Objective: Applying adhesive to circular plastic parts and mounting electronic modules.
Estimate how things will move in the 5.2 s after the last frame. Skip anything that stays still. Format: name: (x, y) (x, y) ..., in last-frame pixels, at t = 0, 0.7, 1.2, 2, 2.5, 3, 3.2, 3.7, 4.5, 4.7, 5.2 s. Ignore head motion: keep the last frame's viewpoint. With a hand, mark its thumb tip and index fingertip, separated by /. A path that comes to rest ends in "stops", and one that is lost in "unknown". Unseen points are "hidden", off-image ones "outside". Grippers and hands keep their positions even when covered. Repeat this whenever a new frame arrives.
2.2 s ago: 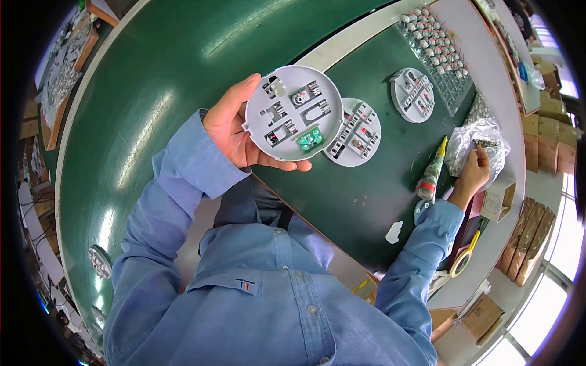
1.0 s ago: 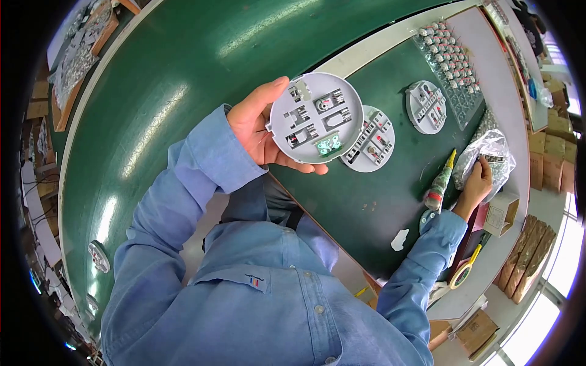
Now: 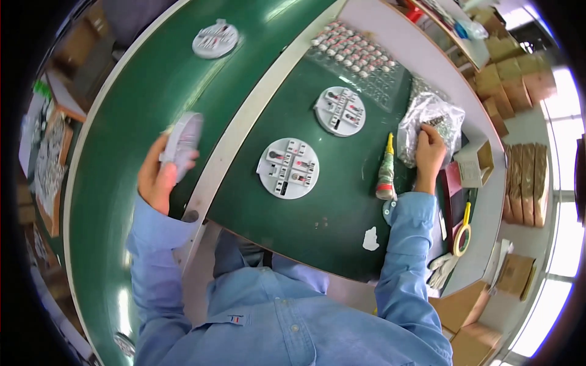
round gray plastic housing: (183, 146) (134, 205) stops
round gray plastic housing: (288, 168) (301, 165) (295, 171) (294, 154) (301, 170) (298, 158) (295, 160) (298, 167) (322, 157) (325, 155) (336, 139)
glue tube with yellow end and red band: (386, 169) (386, 169) (386, 169) (386, 169) (400, 166) (316, 169) (313, 172) (358, 163) (389, 161) stops
small white module with red wires: hidden hidden (368, 78) (276, 174) (285, 172) (285, 172) (285, 172) (285, 172) hidden hidden hidden
left hand: (167, 159)/(183, 130) (295, 199)/(291, 137) (290, 197)/(283, 131) (293, 190)/(285, 131) (300, 198)/(294, 135) (295, 186)/(292, 133) (296, 186)/(292, 133) (298, 191)/(291, 132) (323, 167)/(329, 150) (322, 165)/(327, 151) (329, 171)/(327, 125)
right hand: (425, 133)/(425, 126) (370, 73)/(378, 76) (370, 90)/(372, 82) (291, 179)/(287, 164) (395, 187)/(412, 171) (295, 177)/(306, 155) (293, 182)/(296, 159) (319, 177)/(331, 163) (416, 163)/(418, 159) (434, 132)/(437, 129) (426, 124)/(430, 122)

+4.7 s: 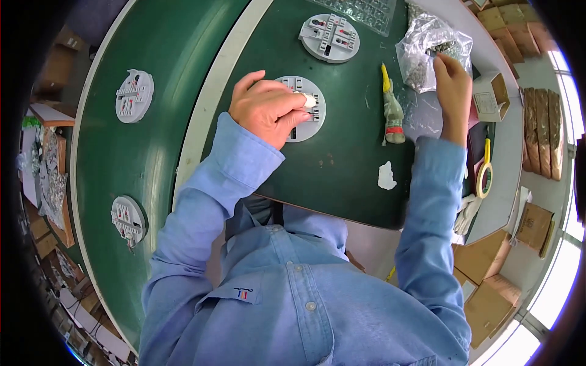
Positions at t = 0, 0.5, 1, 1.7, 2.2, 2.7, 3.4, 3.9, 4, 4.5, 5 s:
round gray plastic housing: (296, 109) (296, 94) (288, 101) (287, 100) (292, 95) (292, 87) (239, 36) (158, 99) stops
left hand: (302, 119)/(303, 101) (307, 127)/(292, 72) (261, 81)/(271, 73) (271, 104)/(269, 61) (273, 79)/(270, 55) (279, 74)/(278, 54) (221, 25)/(226, 35) (207, 61)/(229, 43) (189, 78)/(228, 61) (222, 100)/(248, 129) (229, 119)/(270, 143)
right hand: (433, 58)/(436, 54) (422, 50)/(427, 47) (426, 49)/(430, 45) (427, 50)/(430, 46) (434, 50)/(436, 47) (438, 47)/(437, 48) (439, 54)/(440, 53) (428, 51)/(431, 49) (427, 51)/(430, 49) (294, 64)/(283, 58) (240, 107)/(231, 110)

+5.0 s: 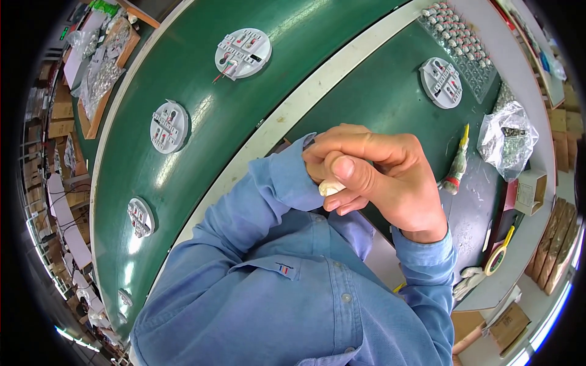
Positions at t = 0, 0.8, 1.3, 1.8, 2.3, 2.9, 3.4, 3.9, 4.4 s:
round gray plastic housing: (169, 127) (169, 127) (164, 154) (346, 111) (374, 102) (388, 108) (387, 113) stops
tiny metal part: hidden hidden hidden hidden hidden hidden (503, 133) (410, 109) (415, 101)
left hand: (309, 167)/(345, 209) (367, 178)/(379, 183) (157, 132)/(159, 124) (301, 95)/(304, 78) (373, 127)/(376, 81) (377, 142)/(384, 86) (374, 141)/(382, 82) stops
right hand: (332, 161)/(313, 151) (352, 176)/(330, 160) (496, 144)/(495, 129) (498, 125)/(501, 122) (487, 132)/(489, 127) (495, 140)/(498, 137) (496, 142)/(499, 132) (401, 126)/(405, 116) (432, 91)/(434, 85)

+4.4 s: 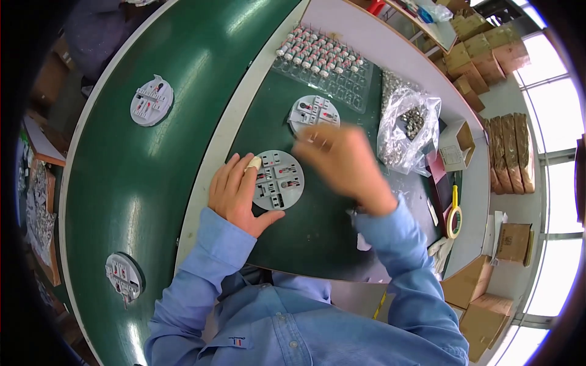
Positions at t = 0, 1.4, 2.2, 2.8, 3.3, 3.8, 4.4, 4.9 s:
round gray plastic housing: (276, 180) (273, 178) (269, 173) (281, 171) (278, 157) (288, 159) (298, 144) (310, 141)
glue tube with yellow end and red band: (365, 184) (365, 184) (365, 184) (375, 170) (296, 166) (340, 150) (366, 139) (367, 154)
small white module with red wires: hidden (326, 120) (262, 189) (281, 163) (281, 163) (281, 163) (281, 163) hidden
left hand: (273, 213)/(256, 163) (276, 207)/(253, 148) (276, 204)/(255, 146) (282, 202)/(260, 143) (284, 191)/(266, 139) (290, 188)/(274, 134) (294, 174)/(281, 123) (322, 151)/(321, 137)
right hand: (309, 138)/(310, 129) (321, 126)/(321, 114) (277, 193)/(267, 187) (367, 182)/(379, 166) (276, 179)/(279, 157) (319, 156)/(329, 140) (350, 143)/(357, 131) (414, 142)/(415, 136)

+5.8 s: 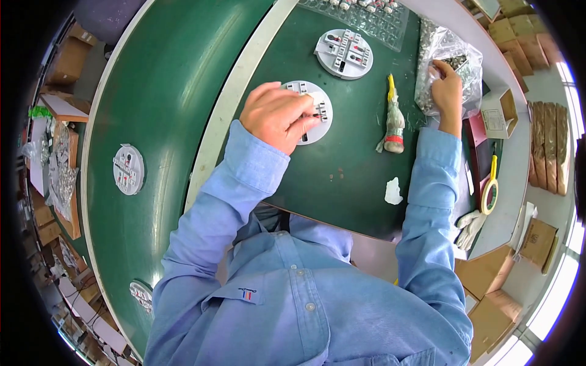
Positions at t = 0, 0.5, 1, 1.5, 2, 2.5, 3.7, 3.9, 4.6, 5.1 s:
round gray plastic housing: (304, 113) (289, 96) (275, 112) (272, 115) (271, 114) (274, 114) (145, 119) stops
round gray plastic housing: (128, 169) (128, 169) (128, 169) (128, 169) (128, 169) (128, 169) (140, 190) (174, 159) (290, 102) (290, 98)
left hand: (314, 129)/(309, 104) (295, 121)/(280, 85) (241, 77)/(270, 113) (239, 80)/(269, 113) (242, 86)/(270, 97) (250, 82)/(274, 98) (122, 187)/(121, 180) (147, 152)/(146, 146) (289, 137)/(275, 79) (294, 136)/(278, 82)
right hand: (433, 69)/(435, 62) (434, 69)/(436, 65) (441, 64)/(442, 61) (441, 64)/(443, 61) (441, 64)/(442, 59) (439, 64)/(441, 60) (436, 68)/(439, 64) (435, 67)/(437, 63) (370, 72)/(371, 64) (307, 111)/(308, 103)

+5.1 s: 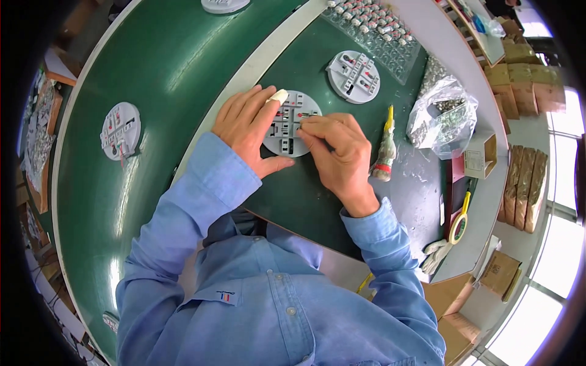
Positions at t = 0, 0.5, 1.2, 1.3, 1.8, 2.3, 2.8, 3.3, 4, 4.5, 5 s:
round gray plastic housing: (291, 124) (293, 117) (292, 111) (295, 112) (299, 109) (293, 97) (293, 90) (300, 91) (297, 81) (306, 87) (317, 81)
glue tube with yellow end and red band: (386, 146) (386, 146) (386, 146) (386, 146) (386, 146) (386, 146) (386, 146) (401, 133) (312, 88) (351, 89) (405, 110)
small white module with red wires: hidden hidden (388, 36) (394, 38) (349, 127) (280, 109) (275, 102) (286, 87) stops
tiny metal part: (299, 129) (301, 124) (304, 113) stops
left hand: (283, 158)/(277, 98) (281, 157)/(282, 96) (281, 156)/(281, 96) (283, 155)/(285, 96) (289, 148)/(290, 86) (289, 139)/(287, 77) (293, 132)/(287, 73) (292, 130)/(292, 71) (298, 117)/(298, 66) (302, 121)/(303, 68) (310, 113)/(313, 64)
right hand: (303, 136)/(306, 128) (306, 139)/(308, 126) (387, 38)/(397, 38) (393, 40)/(402, 40) (358, 134)/(359, 121) (294, 120)/(291, 107) (291, 117)/(289, 107) (396, 154)/(408, 144) (298, 108)/(305, 90) (326, 101)/(336, 88) (376, 113)/(378, 115)

